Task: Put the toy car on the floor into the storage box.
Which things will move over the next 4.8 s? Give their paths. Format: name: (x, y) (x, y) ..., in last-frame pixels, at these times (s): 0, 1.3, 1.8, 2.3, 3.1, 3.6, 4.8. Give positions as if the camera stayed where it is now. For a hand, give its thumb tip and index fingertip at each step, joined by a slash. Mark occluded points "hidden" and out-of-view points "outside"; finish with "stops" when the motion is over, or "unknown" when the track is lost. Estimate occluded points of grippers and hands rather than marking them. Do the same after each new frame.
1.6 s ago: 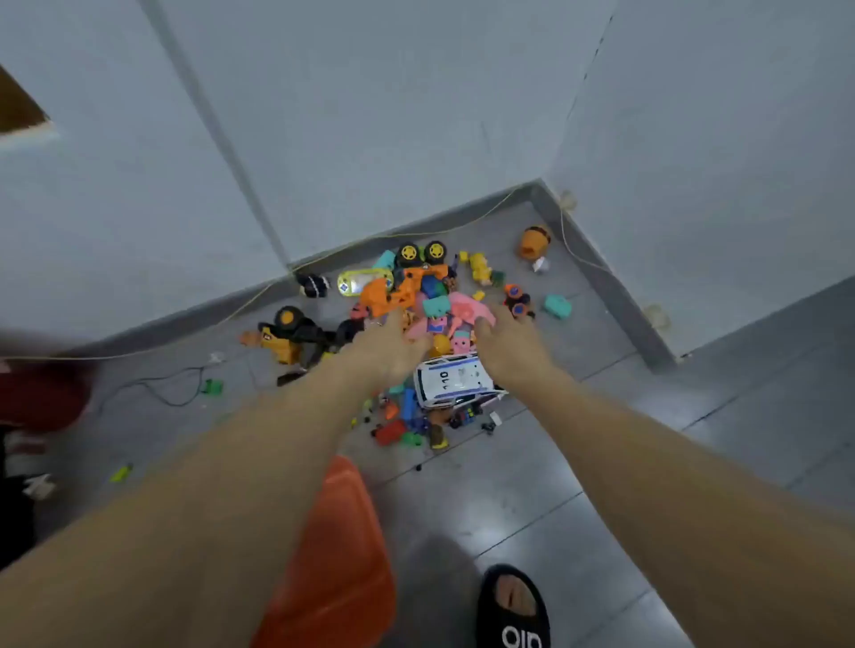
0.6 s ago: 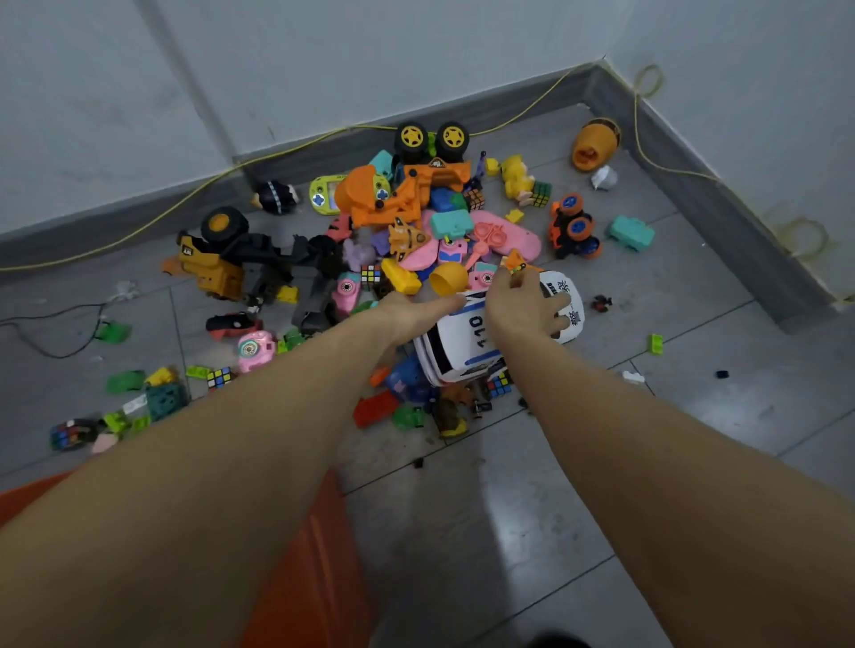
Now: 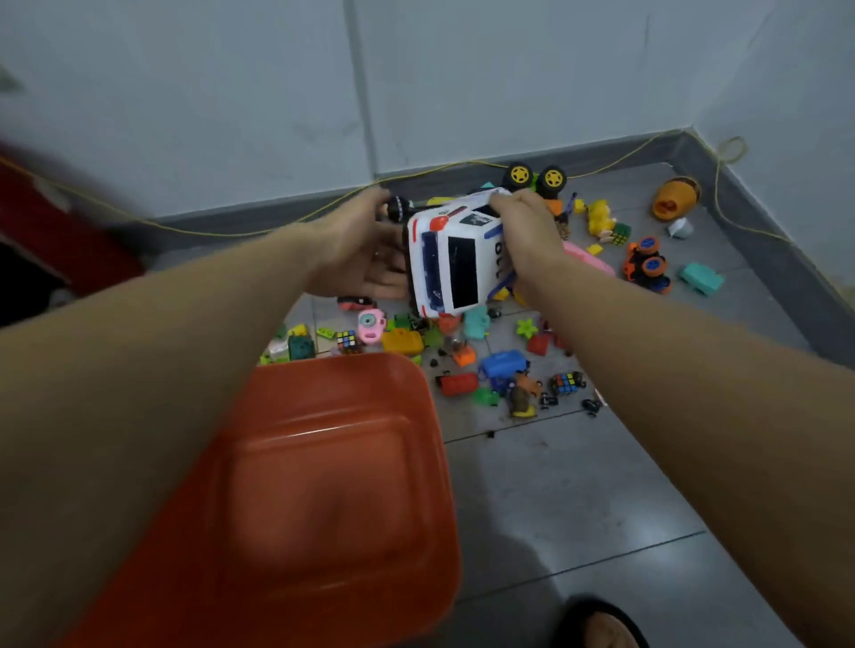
white toy police car: (457, 257) (296, 267) (293, 455) (302, 494) (297, 501) stops
orange storage box: (301, 501) (348, 434) (317, 459) (338, 457) (358, 452) stops
yellow and black toy truck: (383, 249) (383, 249) (383, 249) (383, 249) (383, 249) (387, 257) (331, 292)
left hand: (400, 201)/(423, 249) (222, 361)/(244, 364) (197, 353)/(198, 372) (281, 304)/(271, 278) (368, 210)/(345, 212) (380, 227)/(358, 243) (264, 179)/(304, 222)
right hand: (485, 200)/(489, 215) (317, 203)/(339, 217) (265, 385)/(286, 402) (283, 434)/(281, 443) (423, 242)/(437, 234) (400, 277)/(431, 248) (332, 358)/(321, 365)

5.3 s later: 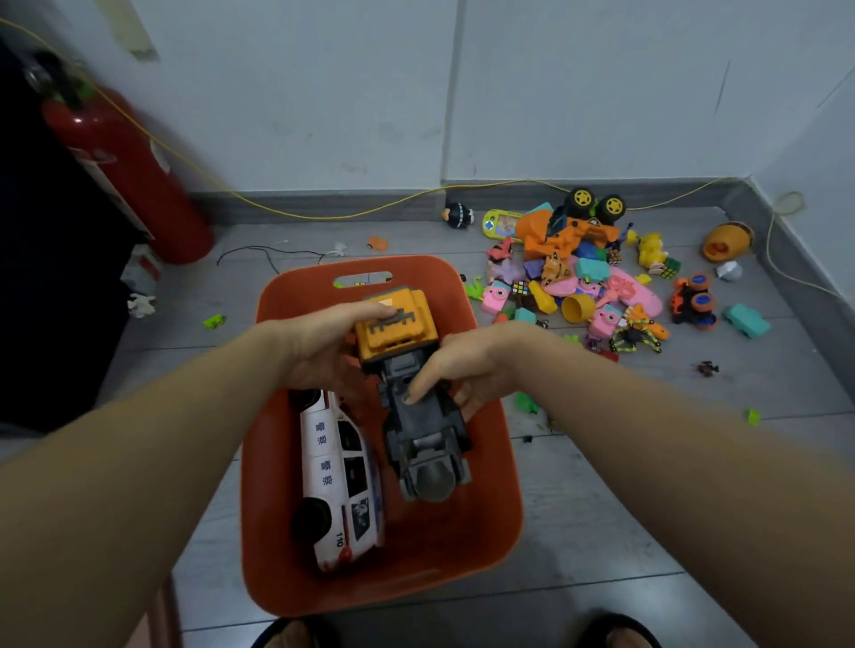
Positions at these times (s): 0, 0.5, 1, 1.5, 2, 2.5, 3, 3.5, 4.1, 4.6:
yellow and black toy truck: (412, 390) (430, 443) (422, 436) stops
orange toy excavator with black wheels: (568, 224) (568, 224) (568, 224) (573, 221) (574, 232) (579, 230) (573, 224) (531, 201) (378, 317) (377, 381)
left hand: (400, 318)/(398, 343) (422, 320)/(408, 341) (532, 208)/(516, 207) (540, 230)/(507, 224) (562, 242)/(536, 245) (577, 239)/(542, 226) (551, 200)/(531, 190) (479, 155)/(461, 163) (359, 367)/(379, 385) (395, 408)/(370, 432)
right hand: (410, 406)/(411, 397) (427, 378)/(416, 374) (566, 251)/(561, 228) (539, 264)/(542, 241) (542, 296)/(540, 276) (579, 286)/(585, 266) (593, 244)/(581, 252) (591, 196)/(550, 206) (373, 253)/(376, 297) (366, 324)/(380, 337)

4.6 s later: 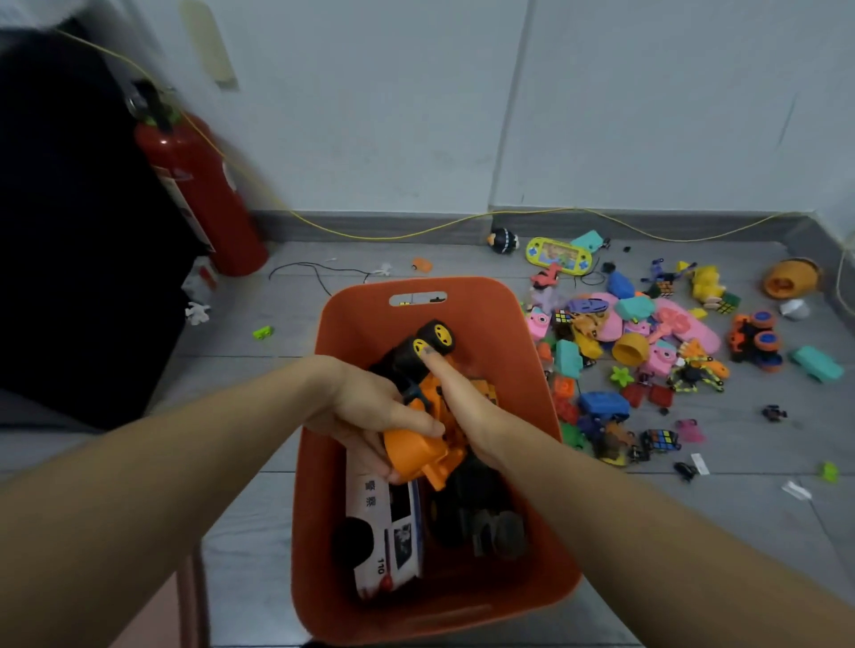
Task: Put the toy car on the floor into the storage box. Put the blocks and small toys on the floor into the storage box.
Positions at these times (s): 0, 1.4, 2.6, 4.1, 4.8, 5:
handful of orange and red blocks: (564, 397) (564, 397) hidden (557, 419) (558, 418) (561, 413)
handful of blue, green and brown small toys: (604, 420) (604, 420) (604, 420) (612, 410) (625, 411) (629, 408)
left hand: (448, 430)/(417, 454) (405, 354)/(385, 348) (610, 420)/(569, 358) (565, 441)/(571, 394) (583, 427)/(570, 397) (575, 417)/(571, 391)
right hand: (419, 342)/(427, 356) (431, 385)/(466, 354) (663, 423)/(678, 423) (602, 423)/(613, 384) (624, 413)/(636, 387) (623, 412)/(639, 387)

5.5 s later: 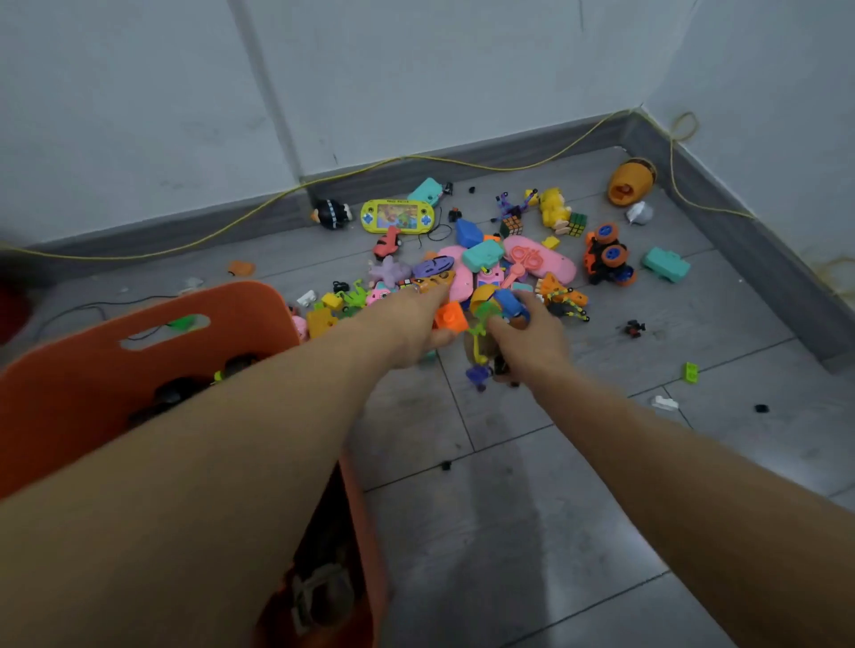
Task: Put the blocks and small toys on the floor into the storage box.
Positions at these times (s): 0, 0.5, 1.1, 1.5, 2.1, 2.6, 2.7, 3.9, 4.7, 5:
handful of orange and red blocks: (445, 319) (154, 245) (194, 487) stops
handful of blue, green and brown small toys: (494, 313) (232, 208) (253, 455) stops
teal toy camera with small toys: (422, 338) (422, 338) (422, 338) (422, 338) (422, 338) (435, 368) (435, 370) (449, 300) (166, 418) (175, 470)
handful of red, pink and purple blocks: hidden (495, 356) (495, 356) (495, 356) (495, 356) (496, 361) (496, 362) (497, 349) (260, 386) (231, 361)
left hand: (453, 332)/(441, 298) (172, 253)/(151, 253) (130, 362)/(123, 351) (415, 294)/(402, 273) (444, 367)/(406, 300) (448, 395)/(423, 336) (452, 397)/(425, 338) (447, 326)/(435, 285) (125, 422)/(126, 374) (222, 316)/(211, 272)
right hand: (481, 317)/(500, 290) (203, 212)/(211, 178) (229, 328)/(230, 283) (447, 311)/(465, 266) (468, 355)/(502, 306) (478, 372)/(491, 344) (478, 372)/(488, 341) (485, 338)/(499, 342) (168, 347)/(184, 342) (307, 251)/(314, 253)

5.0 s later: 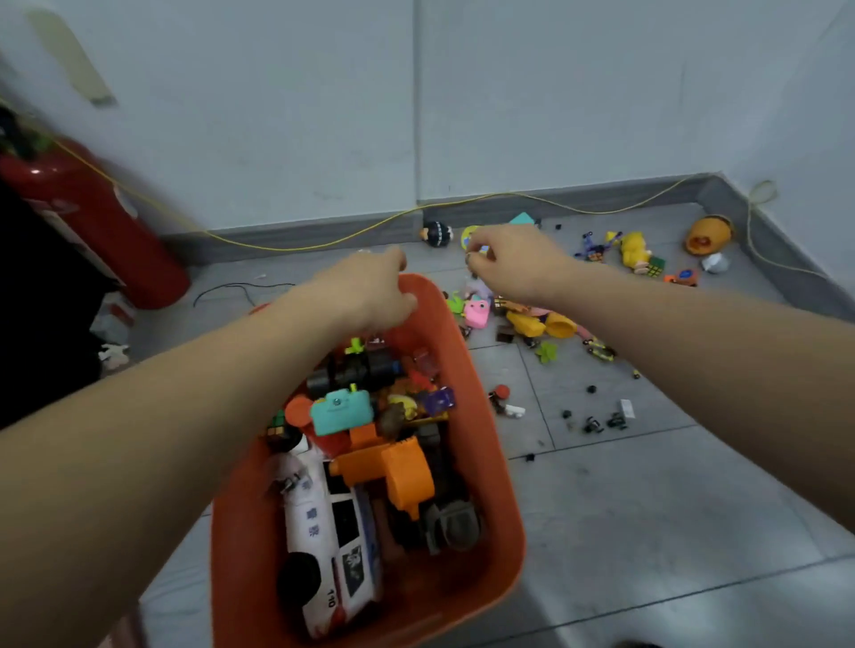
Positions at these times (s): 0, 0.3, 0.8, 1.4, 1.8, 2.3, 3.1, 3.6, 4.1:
black and yellow toy spider: (598, 349) (598, 349) (598, 349) (594, 399) (584, 415) (572, 406) (575, 413) (590, 322) (399, 302)
handful of brown and white small pieces: (508, 406) (508, 406) (508, 406) (517, 389) (497, 391) (506, 406) (514, 401) (548, 295) (326, 336)
left hand: (417, 293)/(403, 262) (578, 351)/(563, 294) (556, 383)/(544, 319) (535, 423)/(536, 368) (512, 427)/(518, 387) (537, 456)/(522, 398) (511, 426)/(525, 401) (537, 305)/(535, 292) (338, 342)/(332, 336)
right hand: (475, 255)/(472, 258) (604, 324)/(615, 301) (585, 356)/(607, 327) (571, 410)/(591, 384) (570, 424)/(588, 397) (556, 433)/(559, 399) (566, 427)/(570, 410) (574, 334)/(582, 315) (390, 342)/(375, 306)

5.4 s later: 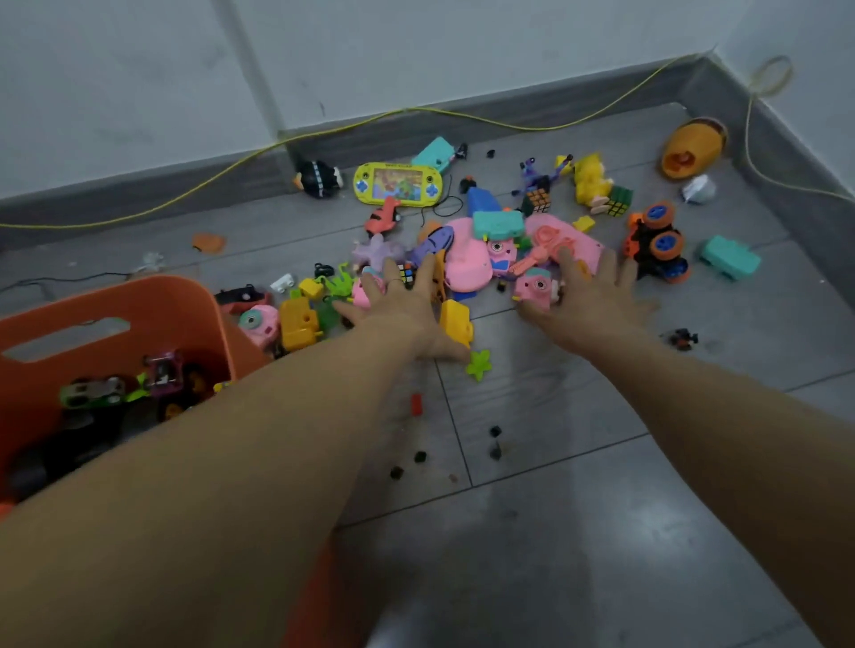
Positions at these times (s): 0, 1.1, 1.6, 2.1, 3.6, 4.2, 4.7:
yellow toy camera with small toys: (456, 322) (453, 361) (466, 367) (238, 196) hidden hidden hidden
pink toy camera with orange toys: (536, 286) (508, 323) (526, 364) (454, 288) (144, 498) stops
left hand: (474, 355)/(430, 251) (444, 372)/(440, 323) (465, 399)/(449, 342) (269, 292)/(222, 237) (512, 466)/(470, 381) (467, 471)/(407, 410) (467, 456)/(379, 415)
right hand: (522, 299)/(566, 247) (485, 344)/(521, 298) (492, 366)/(541, 358) (364, 207)/(408, 275) (697, 461)/(710, 420) (660, 437)/(674, 420) (783, 431)/(827, 425)

